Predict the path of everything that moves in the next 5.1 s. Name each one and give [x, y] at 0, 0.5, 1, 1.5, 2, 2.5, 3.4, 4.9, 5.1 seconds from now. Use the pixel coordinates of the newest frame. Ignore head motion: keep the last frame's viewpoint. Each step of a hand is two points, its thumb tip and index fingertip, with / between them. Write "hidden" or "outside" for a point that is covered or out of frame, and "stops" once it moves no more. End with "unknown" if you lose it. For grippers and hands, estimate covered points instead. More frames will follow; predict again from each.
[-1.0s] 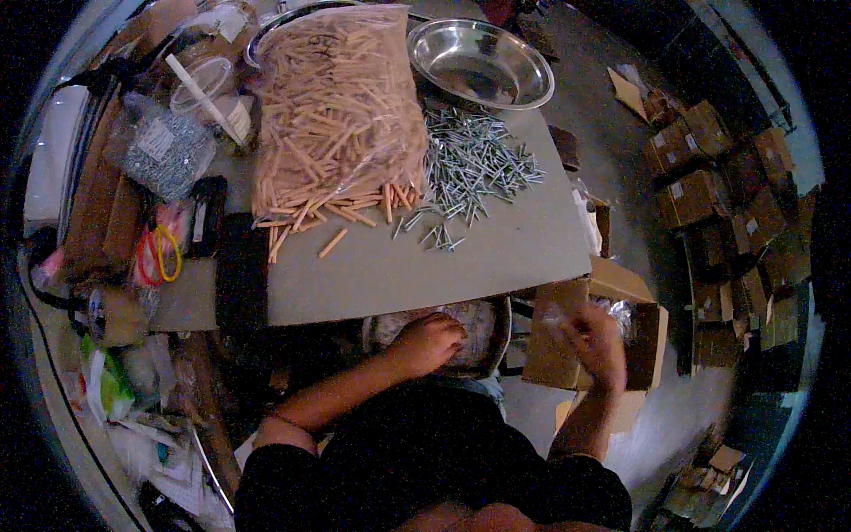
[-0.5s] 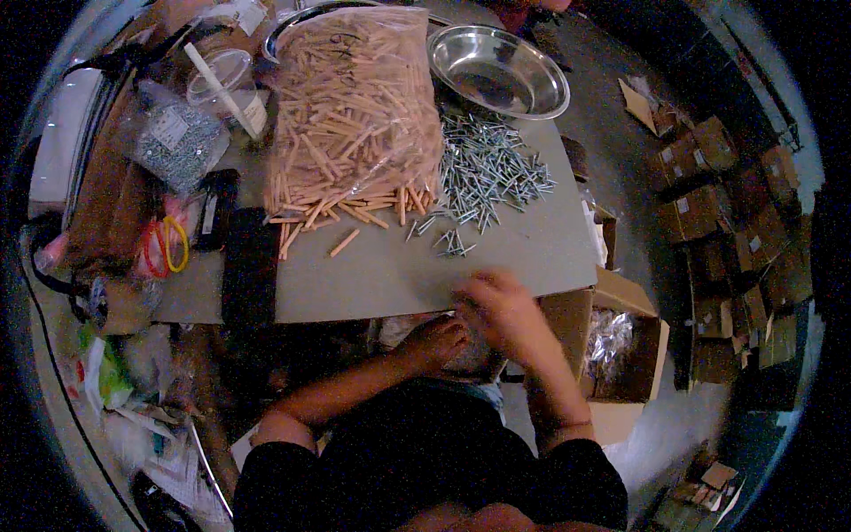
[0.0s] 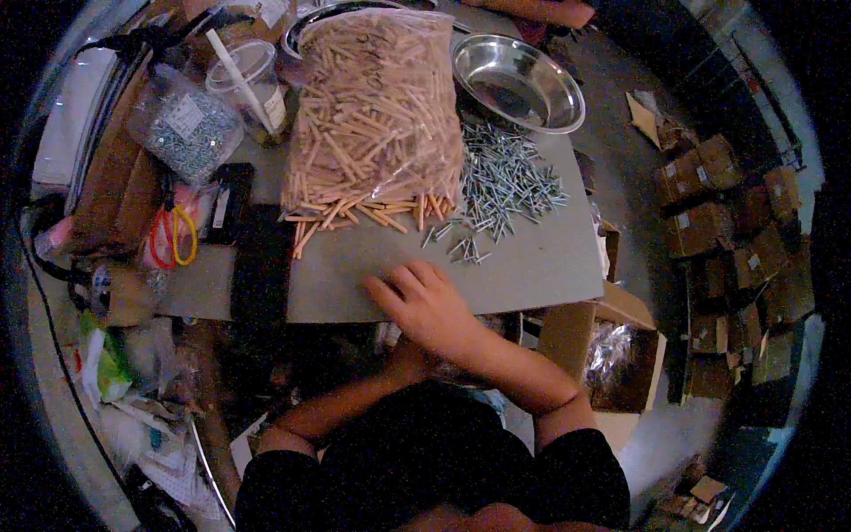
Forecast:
wooden dowel: [371, 285] [471, 348] hidden hidden hidden hidden hidden hidden hidden
small clear zip bag: hidden [462, 359] [455, 355] [448, 349] [454, 347] [467, 347] [493, 359] [598, 353] [611, 355]
small bunch of silver screws: [468, 250] [468, 250] [472, 255] [483, 277] [481, 281] [470, 339] hidden hidden hidden
left hand: [453, 347]/[454, 344] [464, 372]/[460, 361] [472, 378]/[469, 358] [469, 372]/[466, 355] [476, 368]/[468, 354] [485, 356]/[487, 339] [484, 357]/[477, 355] [421, 363]/[439, 333] [424, 366]/[442, 335]
right hand: [397, 308]/[374, 284] [483, 345]/[484, 336] [490, 281]/[481, 264] [498, 288]/[496, 269] [497, 291]/[486, 272] [491, 347]/[475, 330] [506, 378]/[511, 359] [592, 364]/[596, 360] [612, 363]/[616, 361]

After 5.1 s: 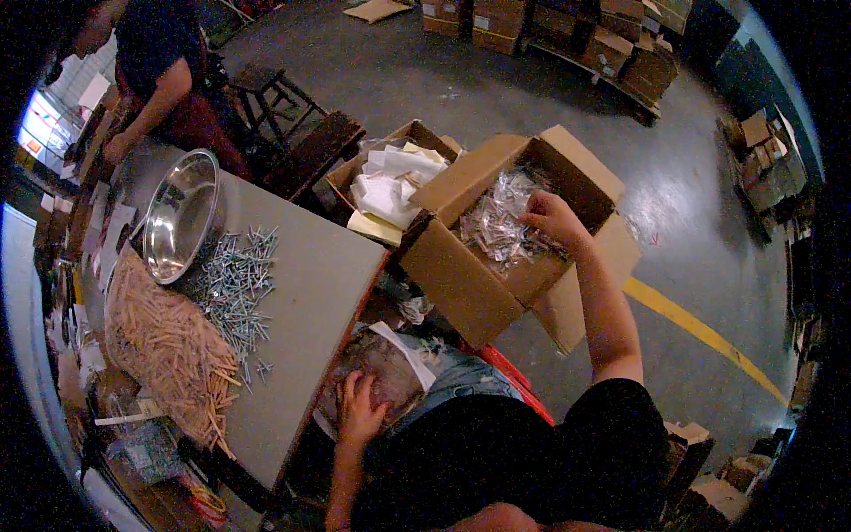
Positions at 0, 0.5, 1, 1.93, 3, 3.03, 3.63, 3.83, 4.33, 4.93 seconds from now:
small clear zip bag: [517, 217] [508, 226] [456, 278] [375, 371] [342, 439] [341, 438] [338, 436] [336, 435] [333, 432] [479, 267]
left hand: [387, 405]/[371, 377] [383, 401]/[366, 377] [397, 380]/[390, 357] [364, 372]/[369, 366] [341, 427]/[334, 425] [339, 427]/[331, 422] [365, 456]/[350, 417] [343, 448]/[330, 412] [341, 442]/[335, 440] [369, 405]/[354, 392]
right hand: [524, 222]/[528, 214] [521, 234]/[524, 204] [480, 284]/[477, 252] [385, 375]/[370, 352] [270, 367]/[264, 358] [270, 369]/[263, 361] [354, 449]/[340, 442] [348, 454]/[333, 444] [353, 445]/[341, 431] [479, 281]/[493, 271]

